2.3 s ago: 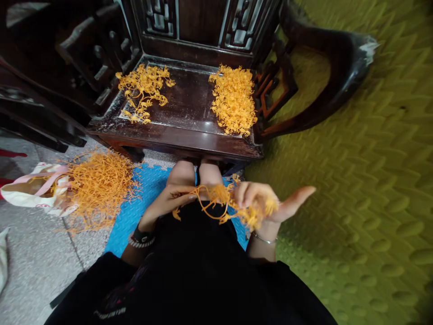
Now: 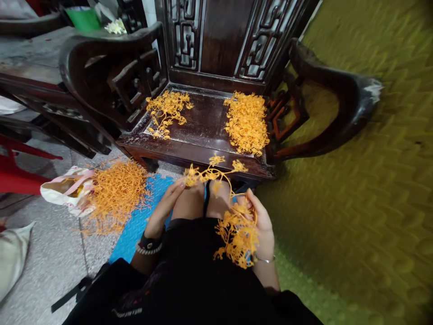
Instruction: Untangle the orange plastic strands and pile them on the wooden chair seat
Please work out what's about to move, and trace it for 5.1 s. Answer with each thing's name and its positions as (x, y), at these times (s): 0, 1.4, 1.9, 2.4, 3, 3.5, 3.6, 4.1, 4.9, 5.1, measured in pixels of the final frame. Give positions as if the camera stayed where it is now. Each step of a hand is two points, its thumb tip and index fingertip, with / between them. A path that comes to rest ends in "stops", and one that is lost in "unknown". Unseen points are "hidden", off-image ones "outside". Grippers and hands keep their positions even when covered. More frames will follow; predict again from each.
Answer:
tangled bunch of orange plastic strands: (237, 230) (230, 211) (234, 212) (245, 211) (256, 217) (242, 186) (239, 187) (225, 204) (234, 211) (250, 196)
left hand: (186, 181)/(194, 184) (141, 227)/(134, 227) unknown
right hand: (247, 188)/(250, 214) (244, 185)/(240, 207) (248, 186)/(243, 208) (259, 191)/(247, 197) (268, 202)/(260, 206) (243, 190)/(240, 184) (247, 182)/(241, 185) (226, 180)/(224, 195) (245, 201)/(241, 215) (258, 188)/(253, 200)

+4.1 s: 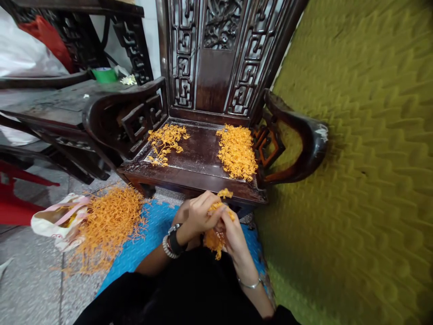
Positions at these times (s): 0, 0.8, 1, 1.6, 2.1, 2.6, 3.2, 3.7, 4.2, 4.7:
tangled bunch of orange plastic strands: (216, 230) (226, 238) (240, 222) (241, 208) (209, 230) (231, 247) (253, 216) (239, 216) (233, 252) (273, 235)
left hand: (221, 205)/(220, 205) (150, 132)/(163, 159) (242, 138)/(236, 150) (224, 178)/(237, 182) (197, 162)/(192, 190) (177, 109)/(176, 139) (247, 149)/(248, 152) (235, 218)/(237, 222) (204, 258)/(191, 273) (193, 187)/(181, 193)
right hand: (217, 206)/(216, 221) (236, 227)/(234, 243) (246, 213)/(244, 225) (248, 207)/(242, 205) (214, 223)/(208, 240) (245, 233)/(241, 252) (268, 205)/(261, 217) (237, 211)/(235, 217) (224, 262)/(223, 271) (259, 232)/(255, 241)

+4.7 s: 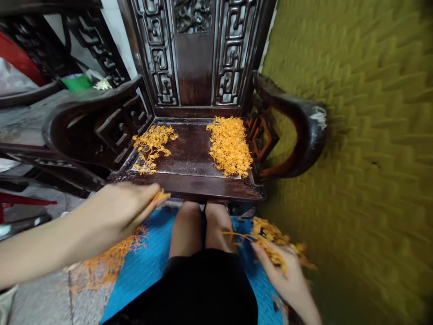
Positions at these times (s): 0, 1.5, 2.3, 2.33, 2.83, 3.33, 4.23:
tangled bunch of orange plastic strands: (269, 242) (202, 244) (218, 245) (218, 245) (224, 236) (185, 251) (178, 243)
left hand: (166, 203)/(158, 210) (213, 205)/(212, 216) (224, 241)/(224, 262) (224, 241)/(223, 261) (218, 237)/(217, 258) (192, 217)/(191, 234) (179, 199)/(180, 212)
right hand: (254, 239)/(251, 249) (213, 204)/(214, 204) (229, 203)/(229, 183) (229, 202)/(230, 176) (265, 187)/(306, 168) (269, 137)/(252, 135) (243, 146)/(236, 147)

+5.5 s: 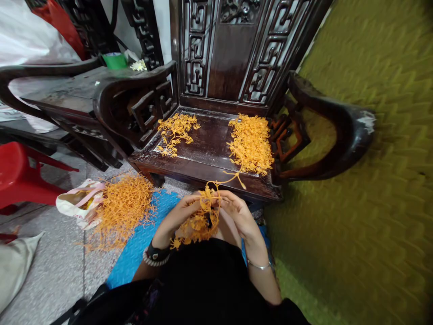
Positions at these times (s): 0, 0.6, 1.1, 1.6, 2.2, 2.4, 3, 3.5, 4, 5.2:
tangled bunch of orange plastic strands: (202, 219) (219, 238) (207, 230) (205, 222) (201, 199) (207, 201) (205, 214) (209, 228) (173, 203) (205, 199)
left hand: (207, 201)/(208, 204) (178, 181)/(187, 193) (209, 201)/(215, 200) unknown
right hand: (219, 201)/(214, 194) (223, 210)/(214, 207) (217, 202)/(212, 191) (222, 203)/(223, 189) (216, 219)/(208, 208) (203, 210)/(221, 184) (206, 198)/(211, 198) (237, 202)/(245, 227) unknown

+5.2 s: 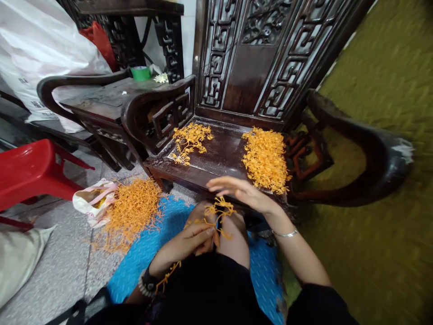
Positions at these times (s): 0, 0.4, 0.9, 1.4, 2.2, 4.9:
tangled bunch of orange plastic strands: (218, 215) (218, 227) (202, 223) (208, 241) (193, 224) (236, 253)
left hand: (216, 226)/(215, 246) (216, 234)/(213, 256) (201, 222)/(202, 242) (209, 243)/(198, 269) (185, 190)/(182, 200) unknown
right hand: (236, 188)/(215, 188) (215, 184)/(229, 207) (255, 203)/(242, 212) (301, 189)/(273, 199) (223, 201)/(220, 188) (272, 259)/(255, 263)

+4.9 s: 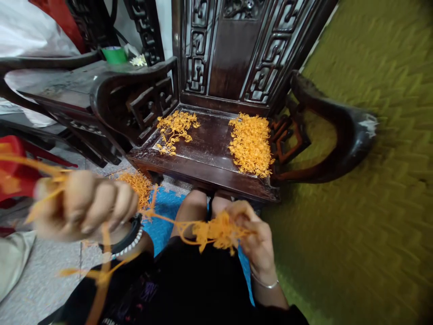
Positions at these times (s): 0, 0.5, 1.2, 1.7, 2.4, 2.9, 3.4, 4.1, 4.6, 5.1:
tangled bunch of orange plastic strands: (215, 231) (219, 199) (207, 215) (214, 241) (199, 235) (190, 238) (177, 242) (205, 199) (200, 234) (174, 211)
right hand: (247, 233)/(234, 239) (222, 187)/(231, 191) (201, 205)/(214, 213) (238, 211)/(243, 232) (261, 196)/(236, 214) (252, 175)/(229, 212) (245, 145)/(243, 158) (225, 171)/(218, 152) (216, 216)/(226, 233) (278, 148)/(268, 156)

